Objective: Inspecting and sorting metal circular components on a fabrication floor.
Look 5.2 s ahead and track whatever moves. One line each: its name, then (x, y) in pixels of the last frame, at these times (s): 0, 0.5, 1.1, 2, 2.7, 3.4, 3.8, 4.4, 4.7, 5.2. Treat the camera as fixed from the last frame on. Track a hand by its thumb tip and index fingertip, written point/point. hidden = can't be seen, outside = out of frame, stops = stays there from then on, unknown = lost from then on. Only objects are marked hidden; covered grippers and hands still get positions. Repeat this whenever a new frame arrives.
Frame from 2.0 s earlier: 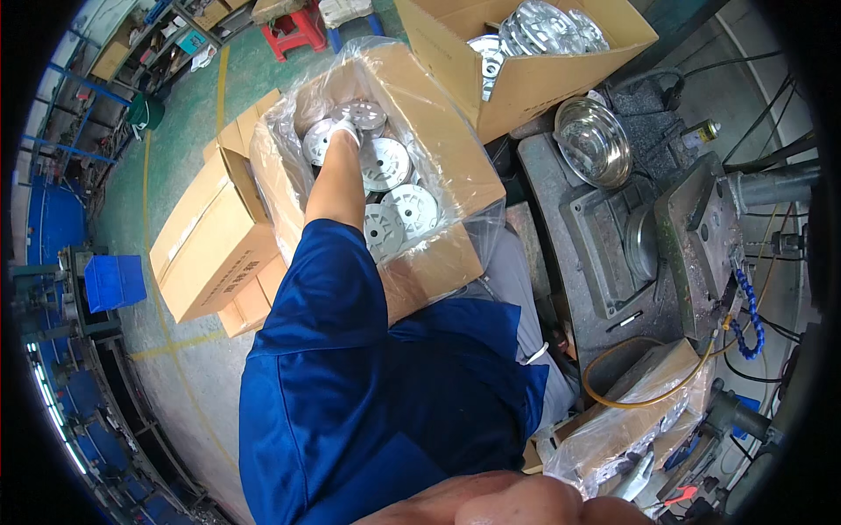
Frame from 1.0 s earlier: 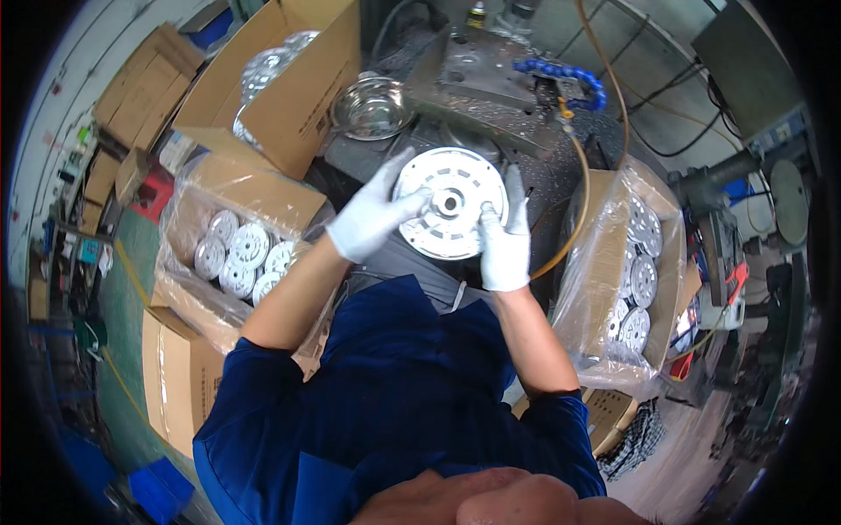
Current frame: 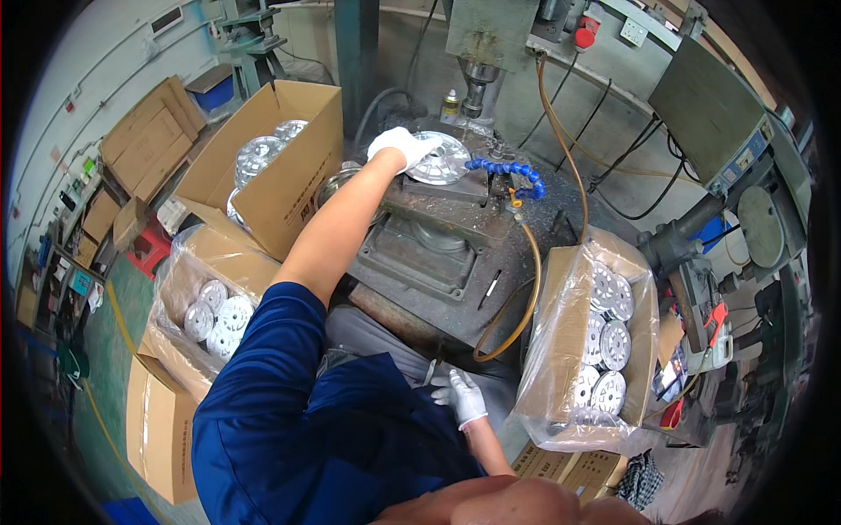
round silver metal disc: (435, 157) (432, 156) (435, 156) (438, 158) (406, 156) (393, 123) (415, 142) (356, 312) (548, 350) (595, 338)
left hand: (442, 143)/(405, 142) (438, 145)/(409, 142) (439, 143)/(410, 140) (441, 143)/(412, 142) (421, 134)/(411, 148) (397, 99)/(377, 110) (399, 119)/(395, 128) (377, 279)/(391, 286) (379, 291)/(388, 305) (225, 266)/(228, 275)
right hand: (452, 374)/(446, 371) (444, 366)/(430, 364) (450, 362)/(435, 363) (449, 366)/(433, 366) (432, 361)/(419, 364) (435, 354)/(420, 353) (442, 363)/(427, 363) (437, 358)/(465, 307) (569, 357)/(579, 345) (602, 340)/(609, 341)

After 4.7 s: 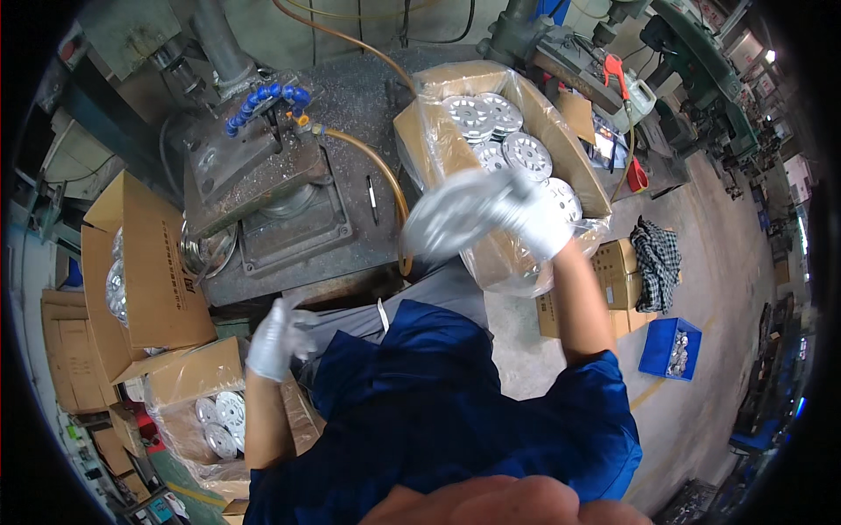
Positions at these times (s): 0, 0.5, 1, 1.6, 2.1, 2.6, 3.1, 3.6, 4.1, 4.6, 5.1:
round silver metal disc: (460, 214) (509, 159) hidden hidden hidden hidden (498, 150) stops
round silver metal disc: (230, 408) (230, 408) (230, 408) (228, 413) (181, 450) (271, 292) (225, 234) (215, 140) stops
left hand: (273, 301)/(300, 298) (193, 385)/(204, 387) (236, 410)/(237, 412) (231, 410)/(247, 426) (203, 430)/(198, 422) (296, 336)/(253, 292) (230, 210)/(205, 206) (213, 124)/(184, 142) (217, 127)/(199, 151) stops
right hand: (482, 208)/(485, 187) (515, 157)/(525, 151) (571, 127)/(565, 131) (484, 133)/(475, 121) (444, 164)/(437, 165) (313, 264)/(299, 245) (338, 259)/(328, 248) (413, 293)/(403, 298) (405, 284)/(397, 289) (402, 275)/(391, 288) (402, 275)/(390, 289)

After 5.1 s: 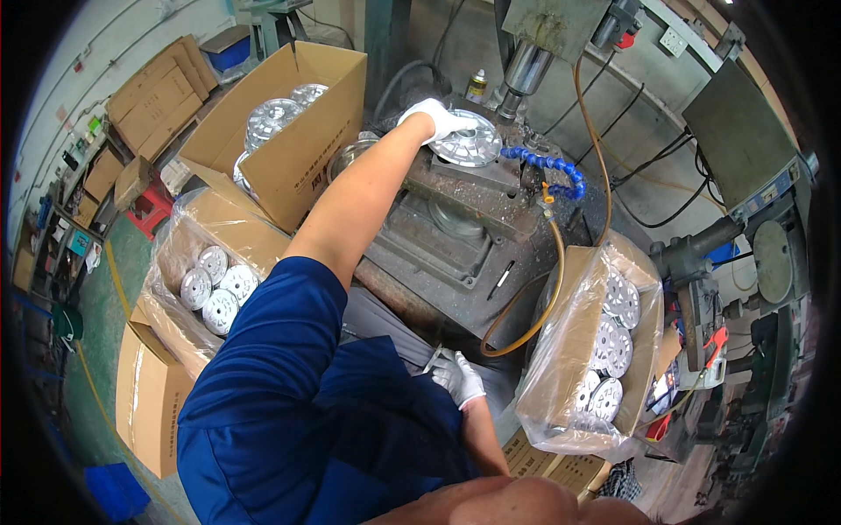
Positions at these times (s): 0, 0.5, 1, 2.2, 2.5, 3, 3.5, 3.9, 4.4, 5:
round silver metal disc: (465, 138) (464, 137) (466, 138) (328, 247) (443, 368) (597, 389) hidden hidden hidden (589, 399)
round silver metal disc: (258, 337) (258, 337) (258, 337) (258, 337) (258, 337) (258, 337) (258, 337) (258, 337) (259, 336) (328, 274)
left hand: (472, 129)/(440, 120) (474, 129)/(439, 120) (473, 130)/(439, 120) (343, 231)/(360, 219) (435, 322)/(435, 339) (367, 258)/(376, 275) (254, 265)/(257, 260) (226, 290)/(227, 297) (259, 333)/(248, 327) (322, 267)/(319, 263)
right hand: (459, 352)/(440, 351) (456, 353)/(437, 354) (456, 353)/(438, 353) (433, 379)/(451, 345) (470, 373)/(477, 354) (610, 386)/(615, 382) (594, 411)/(595, 408) (646, 389)/(646, 385) (582, 365)/(579, 368) (454, 308)/(406, 330)

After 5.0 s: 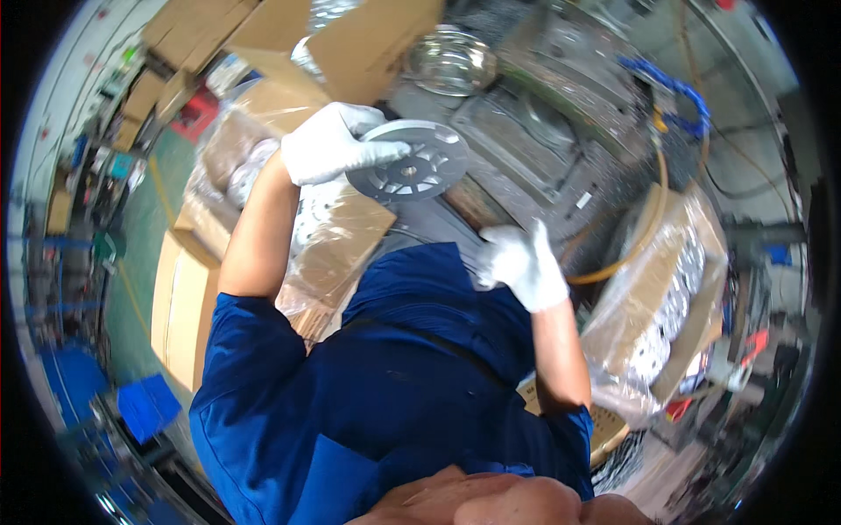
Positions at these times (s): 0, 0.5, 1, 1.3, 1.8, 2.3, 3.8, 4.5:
round silver metal disc: (407, 161) (485, 229) (491, 188) (546, 54) (564, 45) stops
left hand: (402, 152)/(396, 149) (480, 236)/(508, 229) (518, 193)/(512, 130) (564, 40)/(530, 19) (580, 33)/(540, 17) stops
right hand: (544, 220)/(485, 236) (565, 219)/(496, 222) (555, 206)/(546, 185) (541, 263)/(523, 255) (535, 278)/(523, 275) (527, 271)/(517, 269) (524, 270)/(507, 267) (527, 267)/(511, 264)

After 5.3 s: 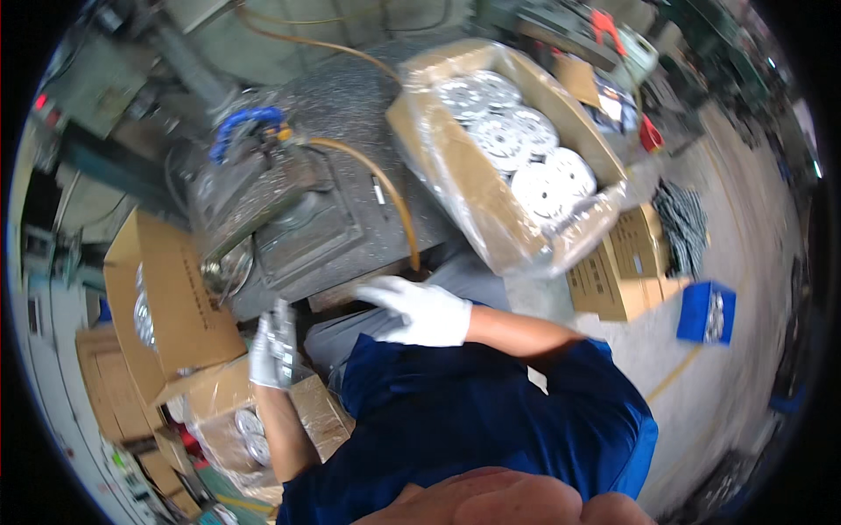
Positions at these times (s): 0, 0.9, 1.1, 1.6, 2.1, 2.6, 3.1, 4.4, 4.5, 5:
round silver metal disc: (282, 341) (504, 88) (501, 88) (491, 87) hidden hidden hidden (500, 91) stops
round silver metal disc: (248, 453) (248, 453) (248, 453) (248, 453) (248, 453) (262, 454) (261, 472) (276, 360) (314, 377) (280, 308)
left hand: (259, 314)/(279, 303) (232, 358)/(251, 351) (227, 392)/(242, 386) (236, 396)/(248, 393) (257, 436)/(270, 432) (287, 444)/(290, 449) (268, 451)/(264, 447) (297, 370)/(293, 357) (323, 373)/(326, 357) (298, 293)/(267, 281)
right hand: (386, 338)/(366, 291) (515, 85)/(515, 90) (507, 94)/(516, 96) (502, 104)/(512, 97) (532, 131)/(522, 116) (484, 207)/(475, 190) (469, 215)/(464, 198) (342, 246)/(324, 311) (343, 267)/(329, 317) (347, 262)/(337, 253)

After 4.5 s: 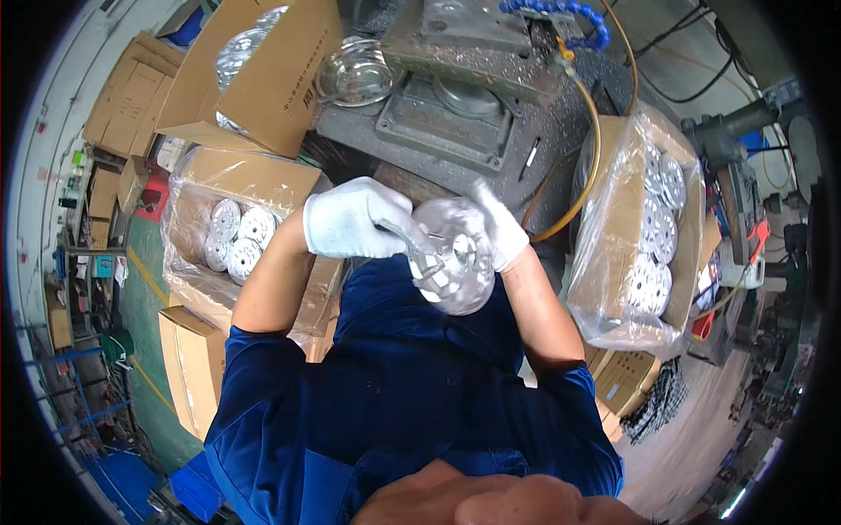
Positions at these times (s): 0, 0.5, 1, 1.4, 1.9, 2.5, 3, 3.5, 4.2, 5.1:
round silver metal disc: (451, 255) (460, 162) (447, 19) (462, 12) stops
left hand: (403, 248)/(418, 236) (443, 161)/(409, 123) (450, 4)/outside outside (469, 1)/(426, 3) (468, 1)/(428, 6) outside (464, 3)/(418, 2) (468, 1)/(423, 3) outside/(425, 2)
right hand: (482, 177)/(427, 203) (503, 180)/(495, 163) (478, 245)/(472, 241) (485, 265)/(480, 262) (483, 260)/(485, 257) (493, 261)/(491, 258) (494, 259)/(494, 258) (495, 261)/(495, 257) (495, 262)/(500, 259) (480, 242)/(465, 246)

